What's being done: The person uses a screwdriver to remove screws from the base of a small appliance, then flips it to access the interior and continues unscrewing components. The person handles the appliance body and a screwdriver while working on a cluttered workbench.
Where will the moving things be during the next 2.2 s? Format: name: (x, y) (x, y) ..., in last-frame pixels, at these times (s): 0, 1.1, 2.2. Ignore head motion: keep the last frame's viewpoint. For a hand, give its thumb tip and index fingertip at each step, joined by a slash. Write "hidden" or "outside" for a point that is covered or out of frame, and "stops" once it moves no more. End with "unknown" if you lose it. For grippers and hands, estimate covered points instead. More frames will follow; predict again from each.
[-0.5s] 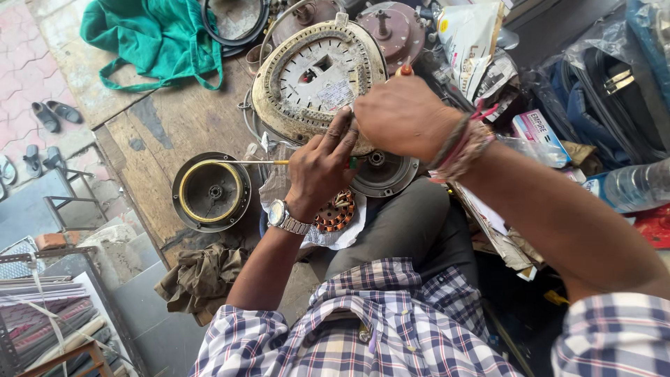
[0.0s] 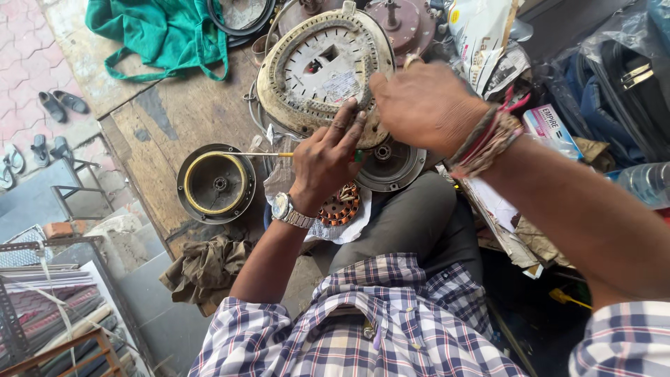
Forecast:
cream-colored electric iron: (326, 73) (317, 72) (299, 38)
green-handled screwdriver: (290, 155) (278, 148) (381, 87)
left hand: (364, 152)/(365, 115) (358, 149)/(349, 100) (343, 87)/(315, 58)
right hand: (382, 105)/(389, 97) (395, 124)/(393, 111) (381, 85)/(376, 73)

